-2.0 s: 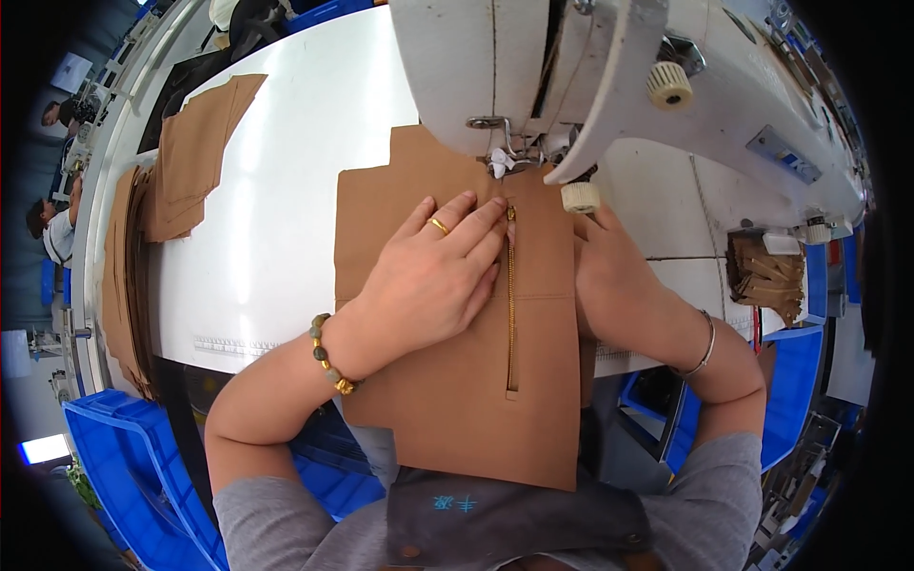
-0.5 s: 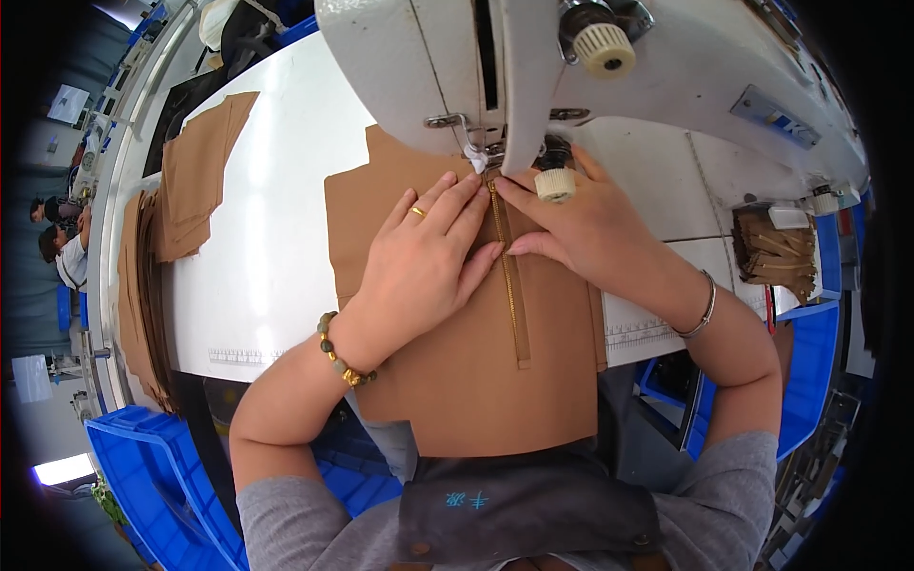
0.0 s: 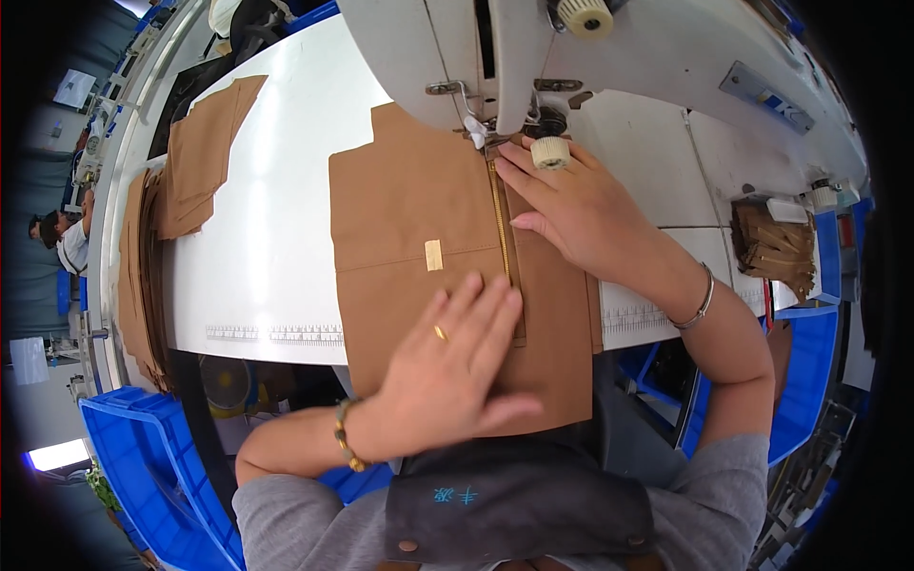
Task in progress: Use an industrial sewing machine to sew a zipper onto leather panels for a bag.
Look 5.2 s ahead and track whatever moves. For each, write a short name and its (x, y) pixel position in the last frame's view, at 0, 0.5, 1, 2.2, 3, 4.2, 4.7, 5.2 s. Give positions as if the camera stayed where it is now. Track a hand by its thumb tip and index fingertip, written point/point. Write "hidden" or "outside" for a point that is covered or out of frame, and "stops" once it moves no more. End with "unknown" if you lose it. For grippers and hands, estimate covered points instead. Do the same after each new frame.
brown leather panel with slot: (461, 268) (450, 285) (444, 266) (466, 264) (464, 263) (459, 255) (457, 256) (466, 262)
brass zipper with brown lining: (504, 243) (514, 298) (512, 279) (507, 246) (506, 244) (505, 250) (504, 253) (508, 266)
left hand: (521, 380)/(510, 288) (406, 392)/(428, 331) (400, 375)/(420, 319) (476, 405)/(511, 357) (479, 395)/(505, 351) (503, 283)/(481, 179) (507, 290)/(482, 184) (502, 303)/(492, 196)
right hand: (514, 223)/(505, 170) (568, 308)/(577, 293) (513, 348)/(516, 341) (542, 375)/(523, 355) (557, 380)/(527, 364) (521, 296)/(504, 209) (522, 274)/(504, 181) (573, 149)/(570, 152)

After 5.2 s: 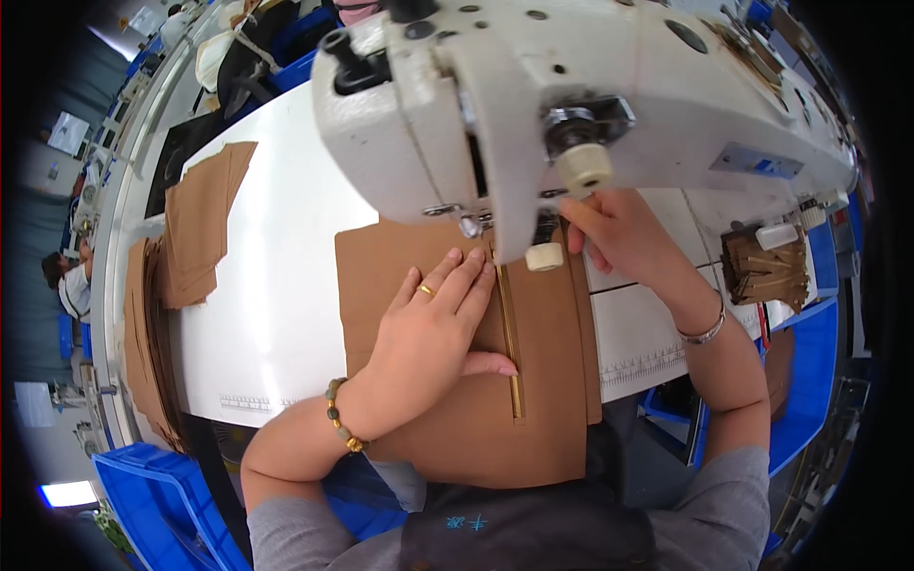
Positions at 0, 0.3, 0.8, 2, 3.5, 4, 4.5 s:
brown leather panel with slot: (468, 331) (478, 336) (472, 374) (466, 332) (460, 323) stops
brass zipper with brown lining: (508, 331) (506, 340) (515, 275) (515, 334) (508, 318) stops
left hand: (505, 366)/(489, 267) (502, 373)/(480, 275) (483, 374)/(463, 289) (512, 372)/(493, 268) (506, 350)/(478, 251) (509, 348)/(479, 251) (513, 347)/(480, 250)
right hand: (564, 210)/(561, 210) (557, 263)/(546, 269) (504, 351)/(502, 287) (531, 305)/(530, 270) (514, 289)/(498, 239) (572, 285)/(572, 247) unknown

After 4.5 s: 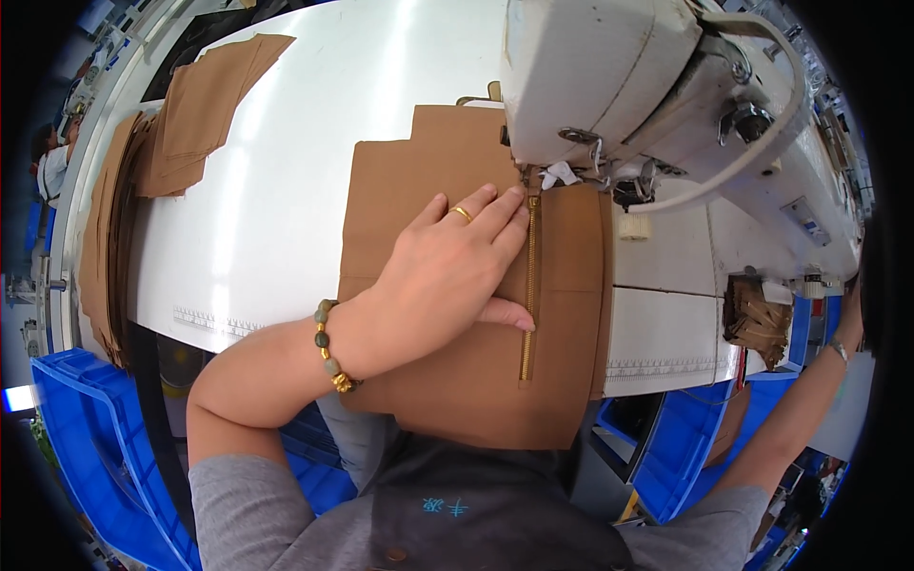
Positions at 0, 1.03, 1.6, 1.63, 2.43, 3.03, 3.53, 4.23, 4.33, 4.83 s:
brass zipper with brown lining: (531, 285) (534, 283) (527, 282) (529, 281) (526, 286) (524, 290) (523, 282) (523, 271) (524, 267) (526, 260)
left hand: (524, 320)/(518, 209) (525, 315)/(520, 210) (519, 311)/(518, 205) (519, 310)/(519, 204) (515, 316)/(519, 211) (510, 322)/(526, 229) (509, 315)/(521, 219) (508, 296)/(520, 204) (509, 294)/(520, 201) (498, 346)/(511, 258)

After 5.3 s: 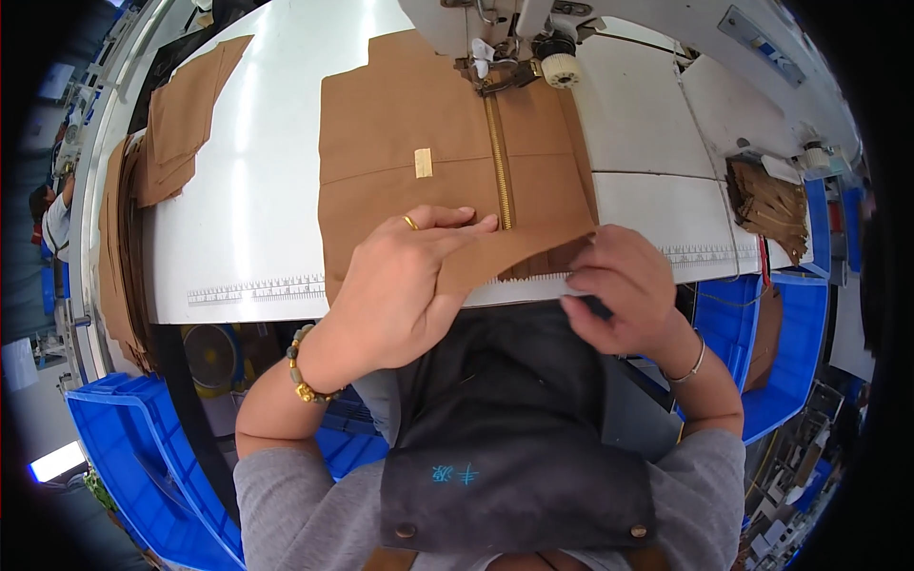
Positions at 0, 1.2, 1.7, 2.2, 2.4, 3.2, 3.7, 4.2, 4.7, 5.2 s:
brown leather panel with slot: (457, 171) (458, 184) (457, 182) (456, 180) (454, 170) (453, 135) (453, 129) (445, 105) (434, 104) (431, 99)
brass zipper with brown lining: (500, 157) (501, 163) (500, 161) (502, 170) (500, 158) (493, 122) (492, 120) stops
left hand: (459, 281)/(490, 231) (473, 324)/(504, 267) (506, 339)/(500, 274) (497, 281)/(492, 171) (494, 268)/(488, 158) (490, 218)/(475, 131) (492, 232)/(488, 159) (486, 188)/(479, 124) (498, 215)/(481, 143) (498, 206)/(489, 135)
right hand: (563, 292)/(574, 274) (555, 325)/(527, 300) (565, 295)/(565, 267) (531, 298)/(522, 263) (530, 291)/(522, 248) (528, 235)/(519, 182) (527, 239)/(514, 174) (519, 196)/(509, 141) (525, 203)/(513, 148) (518, 198)/(511, 142)

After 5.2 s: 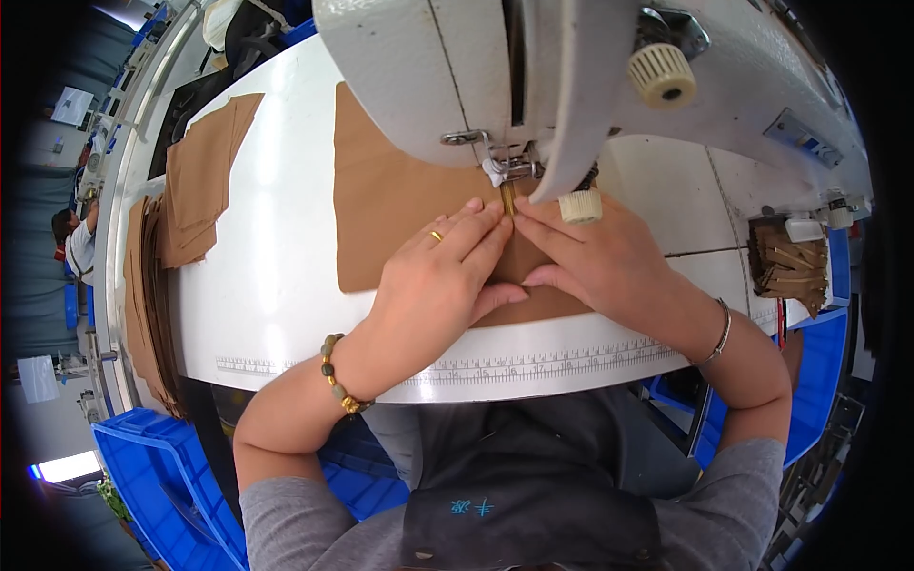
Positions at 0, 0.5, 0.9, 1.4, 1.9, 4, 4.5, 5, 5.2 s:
brown leather panel with slot: (446, 183) (438, 180) (435, 175) (433, 171) (430, 165) (586, 182) (588, 184) (619, 190) (638, 200)
brass zipper with brown lining: (508, 197) hidden hidden hidden hidden (591, 179) (600, 177) (648, 191) (662, 278)
left hand: (515, 295)/(505, 222) (515, 273)/(498, 204) (514, 280)/(501, 203) (512, 265)/(500, 191) (511, 256)/(501, 187) (459, 255)/(488, 206) (516, 232)/(542, 191) (541, 220)/(561, 187) (569, 236)/(584, 208)
right hand: (535, 285)/(528, 229) (540, 251)/(540, 214) (535, 266)/(529, 217) (533, 257)/(530, 208) (535, 251)/(528, 202) unknown

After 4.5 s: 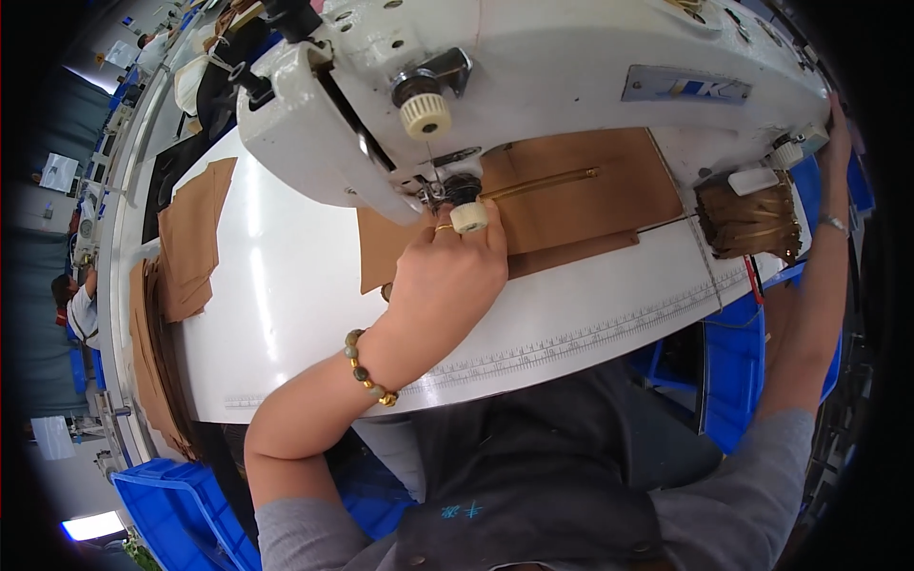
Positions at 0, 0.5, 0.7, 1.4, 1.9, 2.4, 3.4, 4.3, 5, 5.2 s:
brown leather panel with slot: (521, 193) (551, 192) (563, 197) (492, 223) (477, 205) (485, 215) (474, 198) (470, 211) (465, 203) (462, 192)
brass zipper with brown lining: (531, 184) (579, 186) (604, 263) (501, 216) (465, 233) (510, 215) (481, 217) (483, 232) hidden hidden
left hand: (464, 250)/(480, 208) (484, 234)/(497, 201) (505, 243)/(513, 216) (426, 289)/(438, 241) (390, 258)/(420, 236) (411, 287)/(431, 238) (409, 213)/(398, 177) (433, 177)/(434, 140) (419, 162)/(413, 141) (405, 141)/(420, 138)

